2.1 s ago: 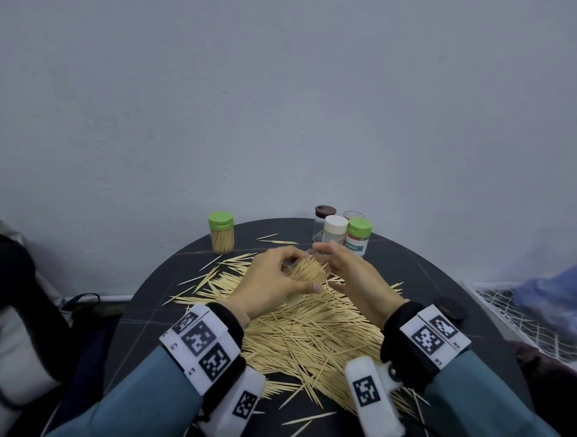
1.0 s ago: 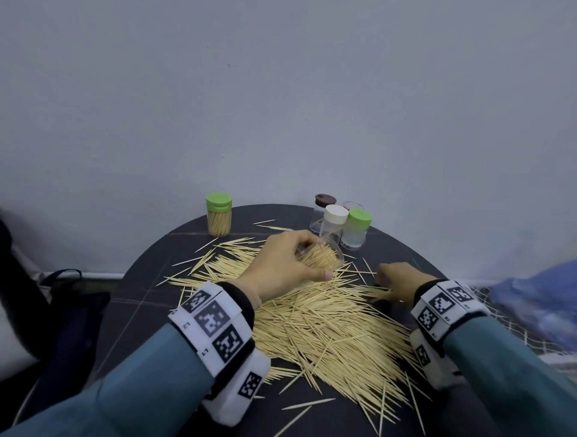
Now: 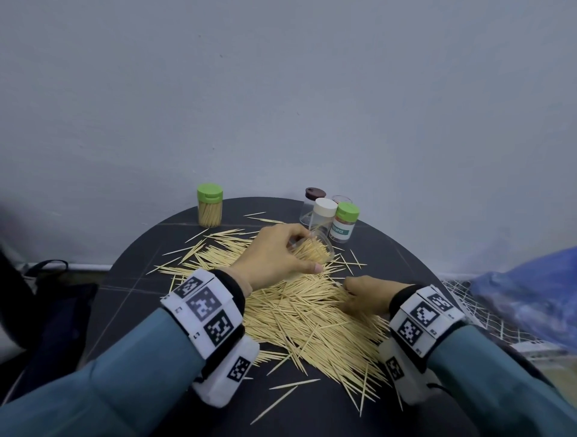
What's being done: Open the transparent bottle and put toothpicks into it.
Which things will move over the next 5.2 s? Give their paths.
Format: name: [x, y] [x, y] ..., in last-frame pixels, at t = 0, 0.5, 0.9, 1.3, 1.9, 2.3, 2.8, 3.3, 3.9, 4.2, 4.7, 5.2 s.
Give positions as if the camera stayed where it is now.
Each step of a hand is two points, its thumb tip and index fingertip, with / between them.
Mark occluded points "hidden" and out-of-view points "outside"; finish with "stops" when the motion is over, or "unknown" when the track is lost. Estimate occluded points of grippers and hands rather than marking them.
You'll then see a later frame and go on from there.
open transparent toothpick bottle: [310, 251] [309, 251] [308, 251] [308, 253] [308, 254] [303, 254] [298, 266] [296, 257] [298, 262] [295, 257] [285, 246] [287, 247]
bunch of toothpicks: hidden [357, 293] [358, 287] [359, 286] [360, 278] [351, 265] [344, 204] [312, 226] [309, 244] [304, 241] hidden hidden
left hand: [327, 266]/[318, 235] [326, 266]/[317, 237] [324, 266]/[316, 237] [325, 268]/[317, 236] [325, 268]/[317, 238] [322, 269]/[312, 238] [316, 274]/[306, 247] [318, 254]/[306, 235] [320, 260]/[311, 243] [318, 252]/[305, 232] [304, 258]/[291, 231] [308, 261]/[297, 234]
right hand: [336, 301]/[341, 289] [346, 289]/[355, 294] [342, 288]/[355, 297] [345, 284]/[341, 292] [342, 273]/[349, 277] [334, 255]/[340, 259] [342, 189]/[337, 190] [311, 216]/[293, 212] [317, 213]/[294, 220] [312, 216]/[301, 215] [298, 241]/[300, 238] [298, 240]/[295, 238]

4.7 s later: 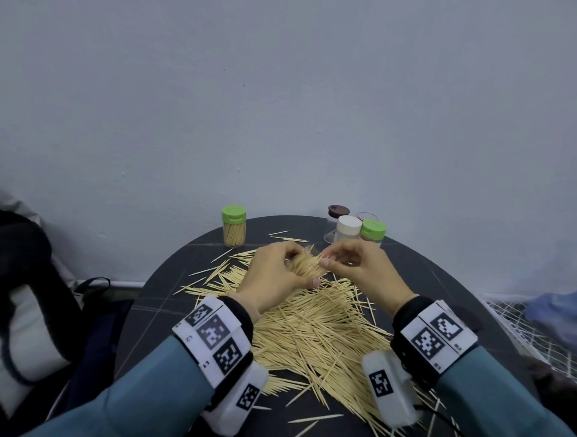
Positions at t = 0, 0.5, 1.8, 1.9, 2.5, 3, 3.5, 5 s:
open transparent toothpick bottle: [305, 268] [307, 268] [313, 270] [315, 269] [332, 279] [329, 283] [328, 284] [319, 273]
left hand: [324, 280]/[311, 251] [329, 283]/[317, 255] [329, 286]/[321, 259] [332, 287]/[322, 259] [349, 295]/[341, 266] [347, 301]/[338, 265] [348, 303]/[338, 269] [334, 288]/[327, 261]
right hand: [318, 262]/[319, 259] [317, 262]/[315, 259] [332, 258]/[333, 255] [348, 260]/[347, 258] [495, 410]/[522, 418] [463, 417]/[453, 403] outside/[442, 408] [357, 327]/[357, 299]

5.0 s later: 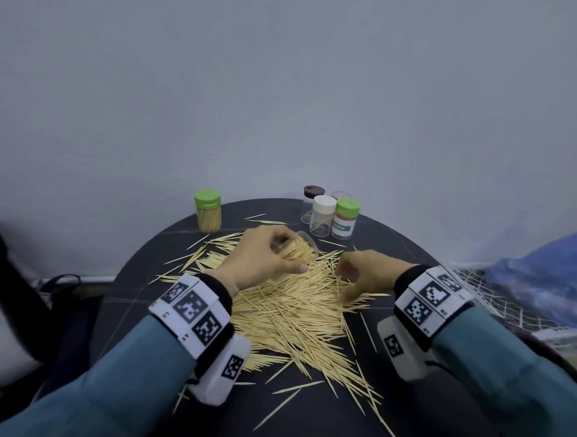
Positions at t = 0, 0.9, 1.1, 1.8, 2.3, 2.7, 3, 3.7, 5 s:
open transparent toothpick bottle: [297, 251] [298, 253] [297, 253] [291, 250] [281, 246] [291, 254] [296, 259] [293, 255] [291, 252]
bunch of toothpicks: hidden hidden hidden [342, 281] [331, 257] [333, 205] [307, 224] [312, 223] [296, 241]
left hand: [312, 265]/[304, 240] [312, 269]/[306, 242] [311, 267]/[305, 242] [307, 265]/[299, 239] [299, 255]/[280, 237] [303, 265]/[290, 247] [311, 264]/[300, 239] [309, 259]/[297, 236] [306, 260]/[301, 232]
right hand: [336, 301]/[334, 275] [317, 302]/[319, 290] [319, 296]/[321, 289] [333, 282]/[346, 296] [323, 259]/[321, 263] [328, 193]/[321, 190] [307, 205]/[292, 208] [317, 210]/[299, 210] [301, 231]/[289, 222]

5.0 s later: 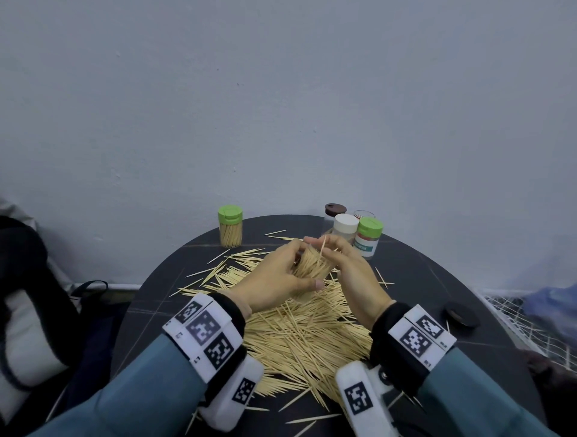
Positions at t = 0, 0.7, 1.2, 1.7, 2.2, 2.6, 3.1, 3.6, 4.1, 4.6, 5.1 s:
open transparent toothpick bottle: [310, 272] [310, 273] [306, 263] [310, 266] [310, 270] [311, 271] [310, 270] [308, 266] [324, 289] stops
bunch of toothpicks: hidden hidden hidden hidden hidden hidden [362, 312] [358, 276] [366, 228] [341, 246] [334, 258]
left hand: [325, 282]/[321, 252] [325, 284]/[320, 257] [321, 277]/[312, 247] [325, 281]/[315, 252] [325, 285]/[315, 257] [325, 286]/[317, 258] [323, 285]/[314, 257] [322, 280]/[312, 253] [336, 301]/[333, 274] [339, 287]/[336, 269] [338, 286]/[335, 265]
right hand: [321, 251]/[309, 241] [324, 250]/[307, 243] [340, 264]/[340, 261] [372, 364]/[371, 306] [348, 338]/[351, 317] [339, 325]/[341, 315] [352, 315]/[363, 329] [341, 262]/[345, 272] [360, 213]/[353, 215] [338, 231]/[315, 236] [338, 223]/[322, 240]

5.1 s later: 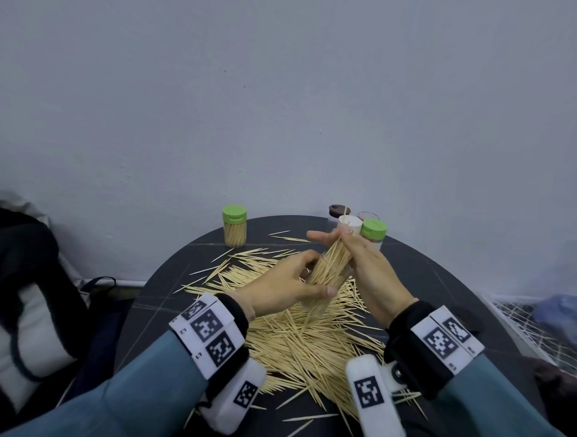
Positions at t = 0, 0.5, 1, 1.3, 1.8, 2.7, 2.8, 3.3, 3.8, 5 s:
open transparent toothpick bottle: [323, 287] [323, 288] [324, 293] [325, 294] [326, 295] [310, 276] stops
bunch of toothpicks: [334, 259] [335, 261] [339, 269] [341, 270] [334, 276] [317, 256] [317, 256] [316, 259] [317, 258] [317, 264]
left hand: [338, 287]/[336, 266] [338, 287]/[335, 266] [338, 298]/[337, 273] [340, 300]/[338, 276] [340, 302]/[339, 280] [325, 275]/[319, 250] [324, 277]/[318, 250] [325, 285]/[320, 256] stops
right hand: [339, 224]/[323, 241] [345, 222]/[333, 236] [342, 234]/[321, 241] [355, 224]/[321, 238] [337, 234]/[309, 244] [330, 252]/[331, 245] [332, 251]/[331, 247] [324, 257]/[327, 252] [329, 257]/[331, 255] [330, 247]/[329, 247]

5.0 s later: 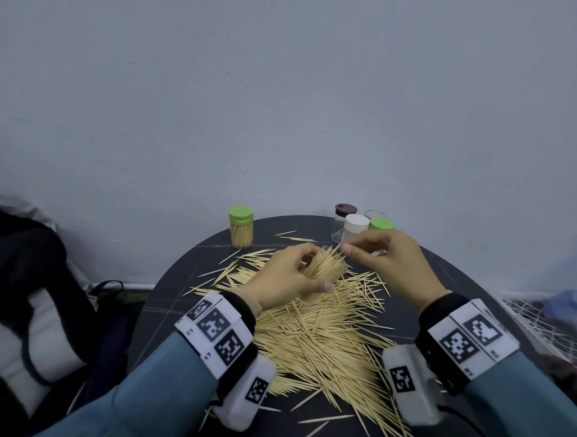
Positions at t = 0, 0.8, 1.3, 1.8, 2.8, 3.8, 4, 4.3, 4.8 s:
open transparent toothpick bottle: [322, 275] [325, 277] [324, 275] [321, 272] [317, 271] [314, 268] [311, 265] [306, 259] [302, 260]
left hand: [335, 284]/[332, 252] [339, 290]/[337, 257] [339, 292]/[336, 260] [336, 285]/[333, 253] [315, 294]/[326, 257] [313, 291]/[319, 253] [314, 289]/[318, 250] [316, 277]/[312, 245] [318, 270]/[309, 247]
right hand: [340, 247]/[338, 246] [336, 259]/[338, 258] [332, 262]/[334, 263] [335, 260]/[337, 259] [334, 295]/[329, 283] [335, 285]/[328, 279] [339, 275]/[340, 279] [344, 287]/[344, 289] [346, 271]/[341, 278]

